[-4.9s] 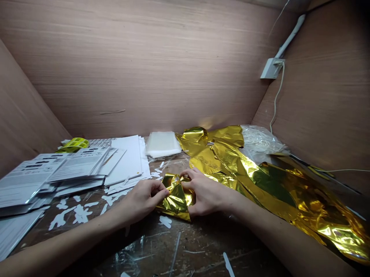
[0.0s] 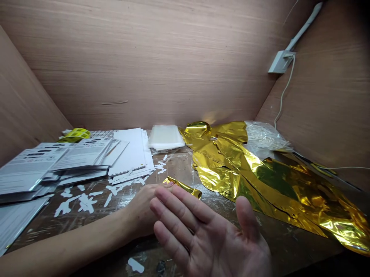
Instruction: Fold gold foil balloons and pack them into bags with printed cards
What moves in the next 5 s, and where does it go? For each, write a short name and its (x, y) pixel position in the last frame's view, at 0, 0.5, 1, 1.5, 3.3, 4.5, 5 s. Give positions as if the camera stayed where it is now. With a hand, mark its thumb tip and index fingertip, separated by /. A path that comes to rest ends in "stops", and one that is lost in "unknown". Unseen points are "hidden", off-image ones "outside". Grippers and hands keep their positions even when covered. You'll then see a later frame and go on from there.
gold foil balloon: hidden (181, 199) (175, 198) (174, 202) (179, 187) stops
right hand: (237, 195)/(166, 188) (184, 190)/(183, 191) (183, 202)/(174, 194) (181, 205)/(171, 202) (184, 190)/(178, 190) stops

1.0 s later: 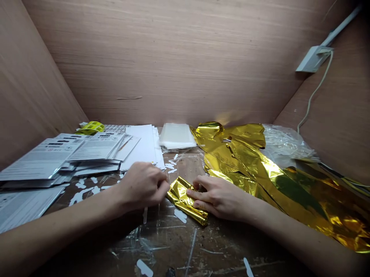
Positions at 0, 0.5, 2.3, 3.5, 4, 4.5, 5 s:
gold foil balloon: (186, 200) (186, 205) (191, 189) (191, 191) (191, 191) (191, 190) (198, 174)
white printed folding card: (139, 145) (139, 145) (139, 145) (139, 145) (140, 142) (142, 140) (164, 129)
left hand: (166, 182)/(166, 186) (142, 156)/(137, 144) unknown
right hand: (195, 205)/(185, 196) (193, 208)/(183, 203) (197, 192)/(190, 192) (197, 194)/(189, 193) (197, 194)/(189, 193) (198, 194)/(190, 193) (202, 180)/(198, 176)

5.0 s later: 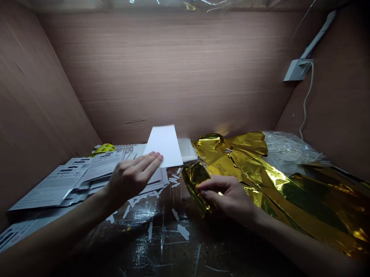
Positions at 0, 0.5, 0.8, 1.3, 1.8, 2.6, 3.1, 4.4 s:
gold foil balloon: (198, 187) (212, 173) (213, 173) (200, 204) (197, 222) (196, 234) stops
white printed folding card: (164, 148) (187, 184) (190, 194) (188, 204) (188, 202) (186, 202) (186, 200) (187, 204)
left hand: (154, 164)/(163, 159) (185, 215)/(193, 215) (190, 245)/(204, 240) (195, 236)/(191, 186) (195, 250)/(195, 197) (188, 223)/(190, 198) (199, 271)/(198, 216) (197, 276)/(195, 216)
right hand: (202, 193)/(197, 189) (211, 174)/(210, 171) (211, 173)/(210, 170) (199, 204)/(195, 203) (198, 223)/(188, 201) (195, 233)/(189, 210) (194, 227)/(194, 216) (192, 227)/(192, 208)

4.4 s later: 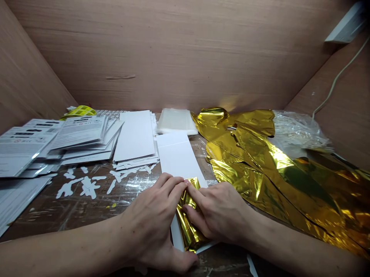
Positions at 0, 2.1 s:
white printed folding card: (183, 183) (195, 219)
left hand: (190, 256)/(191, 196) (171, 218)/(163, 225)
right hand: (186, 206)/(186, 185) (204, 215)/(195, 183)

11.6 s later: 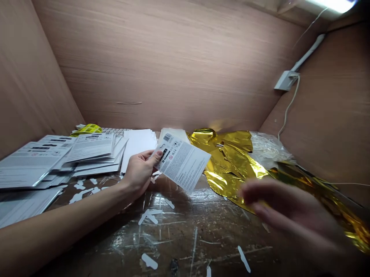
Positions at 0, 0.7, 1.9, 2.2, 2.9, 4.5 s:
white printed folding card: (183, 162) (192, 184) (198, 174) (210, 148) (199, 158) (188, 174)
clear plastic bag: hidden hidden hidden hidden (177, 134) (179, 120)
left hand: (167, 153)/(167, 154) (171, 176)/(177, 168) (179, 173)/(182, 174) (183, 189)/(185, 195) (173, 142)/(164, 138) (165, 127)/(166, 127)

